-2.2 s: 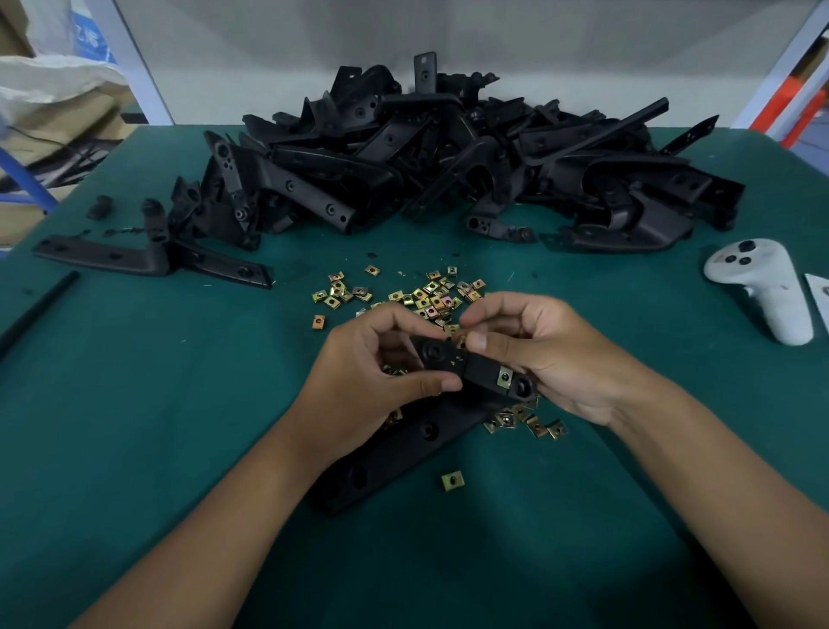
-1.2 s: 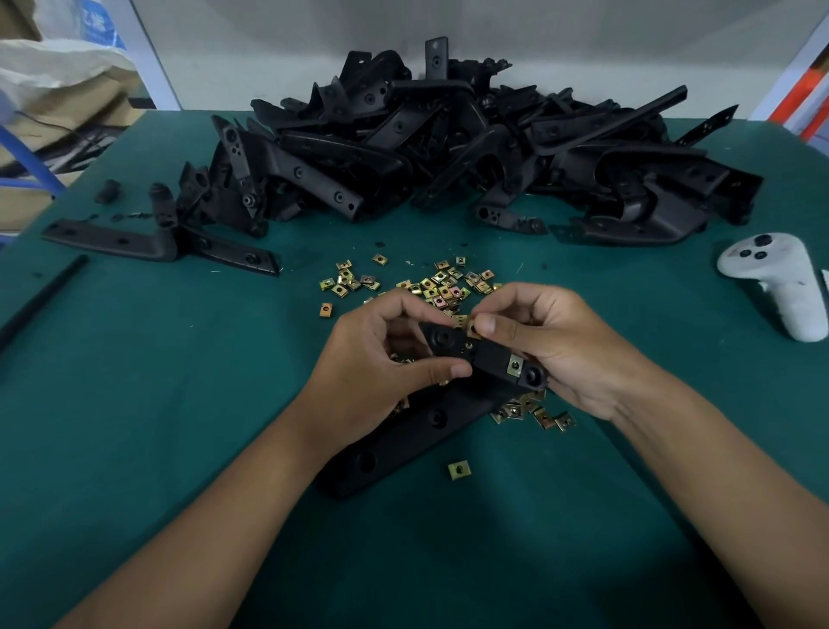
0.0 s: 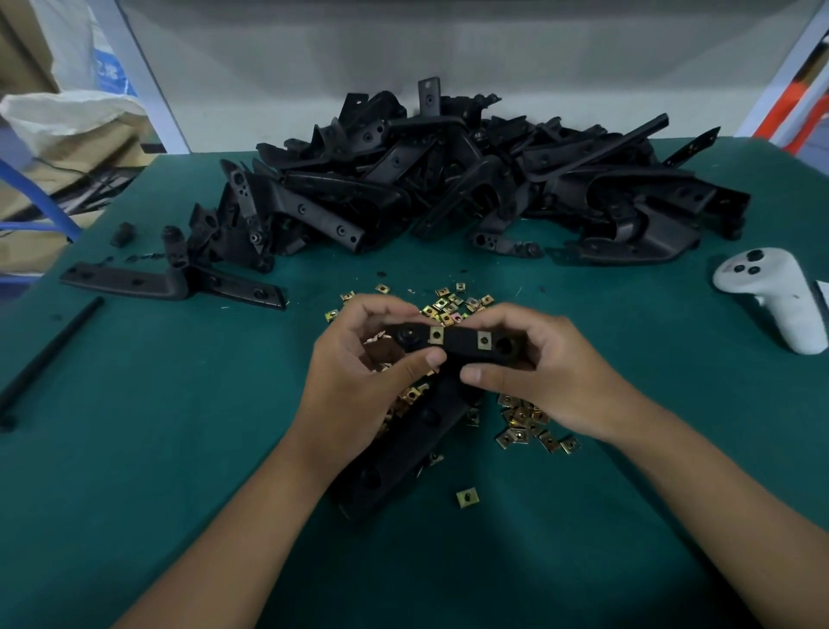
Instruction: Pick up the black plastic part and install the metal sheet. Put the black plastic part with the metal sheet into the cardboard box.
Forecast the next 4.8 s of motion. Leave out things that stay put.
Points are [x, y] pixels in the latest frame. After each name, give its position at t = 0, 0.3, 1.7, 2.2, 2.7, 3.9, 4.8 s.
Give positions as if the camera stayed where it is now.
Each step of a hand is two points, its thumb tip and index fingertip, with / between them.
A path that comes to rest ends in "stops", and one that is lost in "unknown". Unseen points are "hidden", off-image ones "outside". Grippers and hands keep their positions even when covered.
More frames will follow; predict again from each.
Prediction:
black plastic bracket: [427, 412] [433, 410] outside hidden hidden hidden hidden
black plastic bracket: hidden hidden hidden hidden hidden [500, 188] [334, 345]
brass metal clip: [437, 335] [432, 332] outside hidden hidden hidden hidden
left hand: [440, 351]/[415, 315] [438, 347]/[421, 312] outside [739, 421]/[723, 403] [381, 345]/[377, 342] [396, 340]/[393, 334] [312, 290]/[338, 308]

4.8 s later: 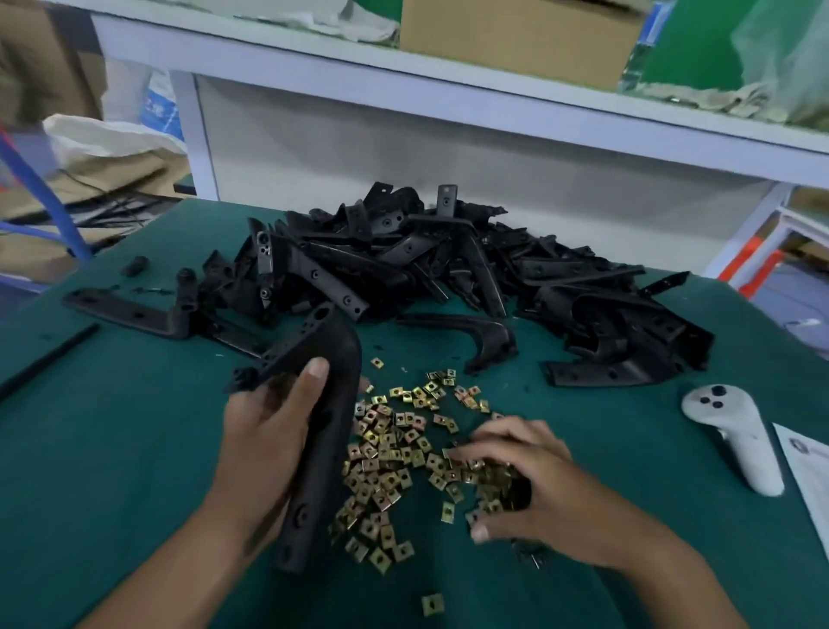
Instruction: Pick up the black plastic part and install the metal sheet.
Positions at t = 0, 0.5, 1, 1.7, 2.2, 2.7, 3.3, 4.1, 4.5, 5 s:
black plastic bracket: [329, 421] [389, 525] [399, 546] stops
brass metal clip: hidden hidden [538, 394] [482, 435] [489, 415] [489, 428] [468, 456] [464, 454] [463, 462] [463, 465]
left hand: [321, 366]/[339, 384] [436, 465]/[428, 435] [441, 492]/[421, 452] [452, 499]/[424, 455] [446, 492]/[426, 456] [441, 491]/[426, 454] [441, 506]/[432, 459] [441, 498]/[430, 455] stops
right hand: [465, 540]/[446, 459] [491, 431]/[481, 430] [539, 393]/[521, 384] [484, 438]/[474, 425] [497, 427]/[483, 416] [491, 419]/[483, 439] [473, 446]/[460, 439] [471, 448]/[465, 453] [469, 453]/[466, 460] [468, 451]/[464, 469]

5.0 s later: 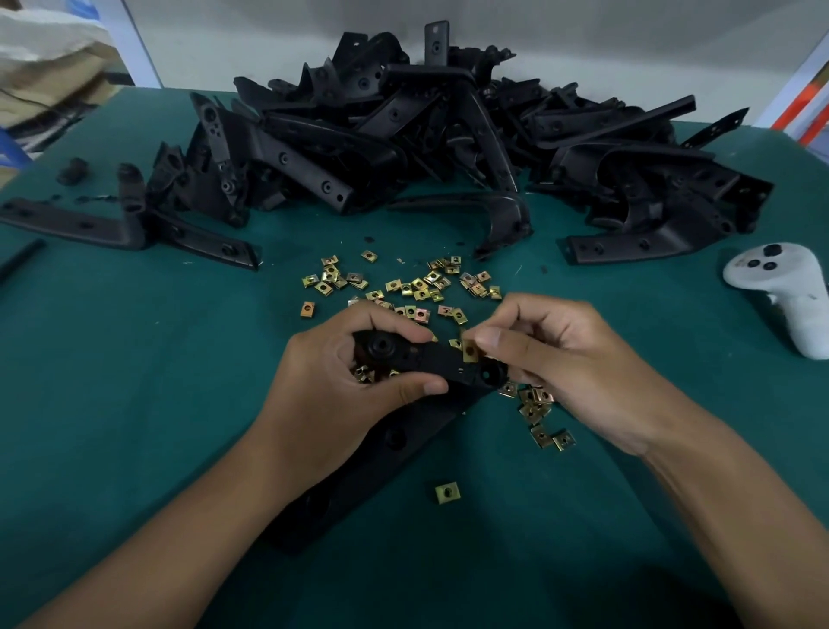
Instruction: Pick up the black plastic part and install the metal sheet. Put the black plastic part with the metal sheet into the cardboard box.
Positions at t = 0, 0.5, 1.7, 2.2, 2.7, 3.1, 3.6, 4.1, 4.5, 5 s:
black plastic bracket: [399, 434] [393, 421] [402, 430] [411, 438] [420, 443] [423, 444] [420, 435] [421, 404] outside hidden
brass metal clip: [470, 349] [457, 340] [466, 357] [479, 369] [500, 387] [509, 392] [500, 373] [479, 315] outside hidden
brass metal clip: hidden hidden [503, 314] [497, 304] [486, 317] [459, 348] [447, 354] [420, 311] outside hidden
left hand: [447, 386]/[433, 337] [433, 362]/[415, 322] [451, 378]/[428, 334] [438, 384]/[437, 342] [453, 388]/[444, 339] [449, 391]/[424, 342] [440, 371]/[414, 332] [417, 331]/[385, 291] outside unknown
right hand: [475, 332]/[472, 353] [473, 358]/[455, 330] [508, 318]/[479, 303] [508, 314]/[487, 296] [495, 317]/[479, 311] [469, 344]/[461, 345] [483, 318]/[446, 337] [483, 344]/[478, 324] outside unknown

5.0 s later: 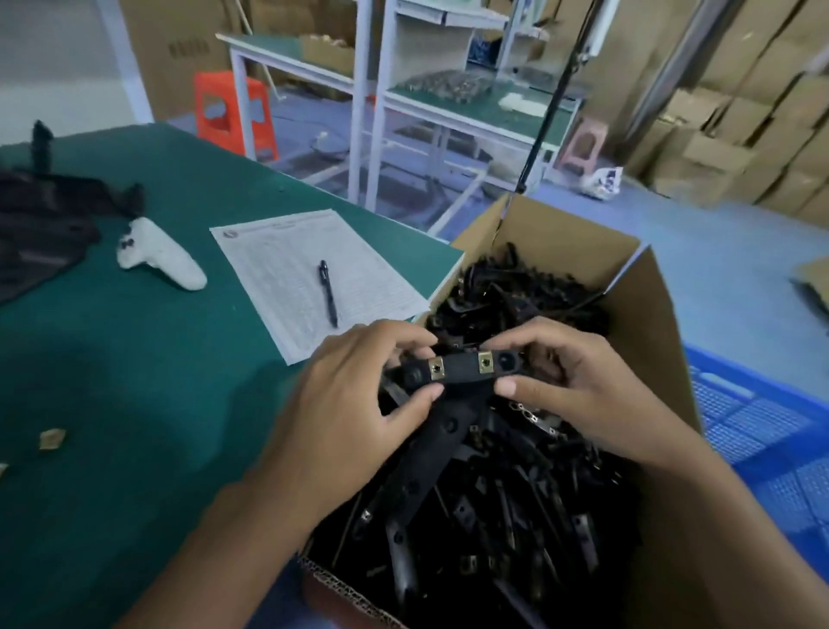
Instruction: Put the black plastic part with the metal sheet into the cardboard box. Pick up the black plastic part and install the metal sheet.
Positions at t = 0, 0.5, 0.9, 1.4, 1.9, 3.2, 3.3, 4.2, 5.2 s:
left hand: [434, 392]/[429, 343] [197, 402]/[180, 357] outside outside outside unknown
right hand: [496, 382]/[486, 347] [342, 330]/[341, 319] outside outside outside outside outside outside outside

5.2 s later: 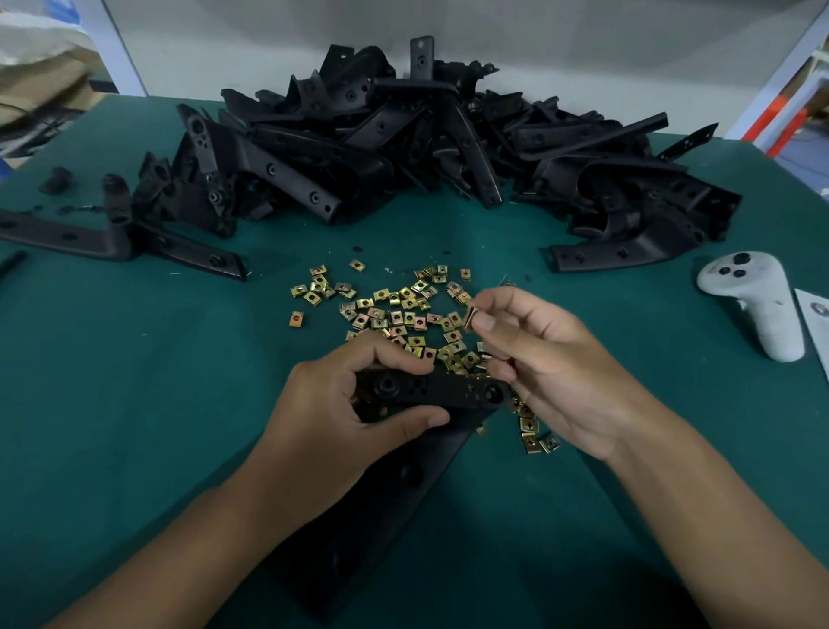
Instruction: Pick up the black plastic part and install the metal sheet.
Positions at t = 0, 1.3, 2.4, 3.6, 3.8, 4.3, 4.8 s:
black plastic bracket: [409, 467] [395, 449] [408, 457] [418, 457] [417, 458] [416, 457] [410, 463]
brass metal clip: [470, 318] [455, 358] [469, 387] [495, 402] stops
brass metal clip: hidden hidden [512, 318] [457, 357] [451, 363] [446, 363] [439, 380]
left hand: [443, 414]/[427, 369] [427, 382]/[408, 346] [445, 418]/[413, 362] [437, 401]/[429, 354] [437, 403]/[426, 356] [435, 396]/[425, 356] [429, 395]/[416, 356]
right hand: [475, 324]/[466, 314] [476, 340]/[464, 356] [493, 316]/[487, 317] [466, 354]/[463, 347] [465, 362]/[455, 359] [462, 351]/[455, 364] [459, 364]/[445, 373]

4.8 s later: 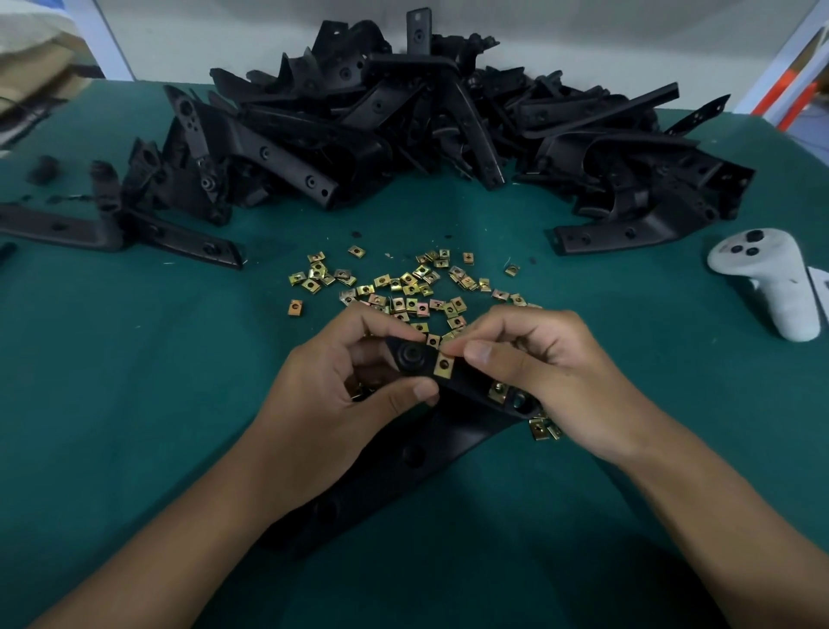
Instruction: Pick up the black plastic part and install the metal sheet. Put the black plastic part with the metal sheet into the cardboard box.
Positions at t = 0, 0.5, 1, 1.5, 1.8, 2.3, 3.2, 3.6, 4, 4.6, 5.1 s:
black plastic bracket: [416, 451] [425, 429] outside hidden hidden hidden hidden hidden hidden hidden hidden
black plastic bracket: [635, 231] [635, 231] [635, 231] [635, 231] [635, 231] [635, 231] [645, 176] [411, 242] [333, 314] [405, 392] [418, 418]
brass metal clip: [499, 390] [480, 330] [815, 555] hidden hidden hidden hidden hidden hidden hidden hidden
brass metal clip: [444, 366] [421, 327] [754, 544] hidden hidden hidden hidden hidden hidden hidden hidden
left hand: [434, 381]/[419, 342] [420, 352]/[388, 321] [709, 559]/[741, 473] unknown
right hand: [464, 349]/[450, 359] [452, 364]/[461, 318] [779, 597]/outside unknown

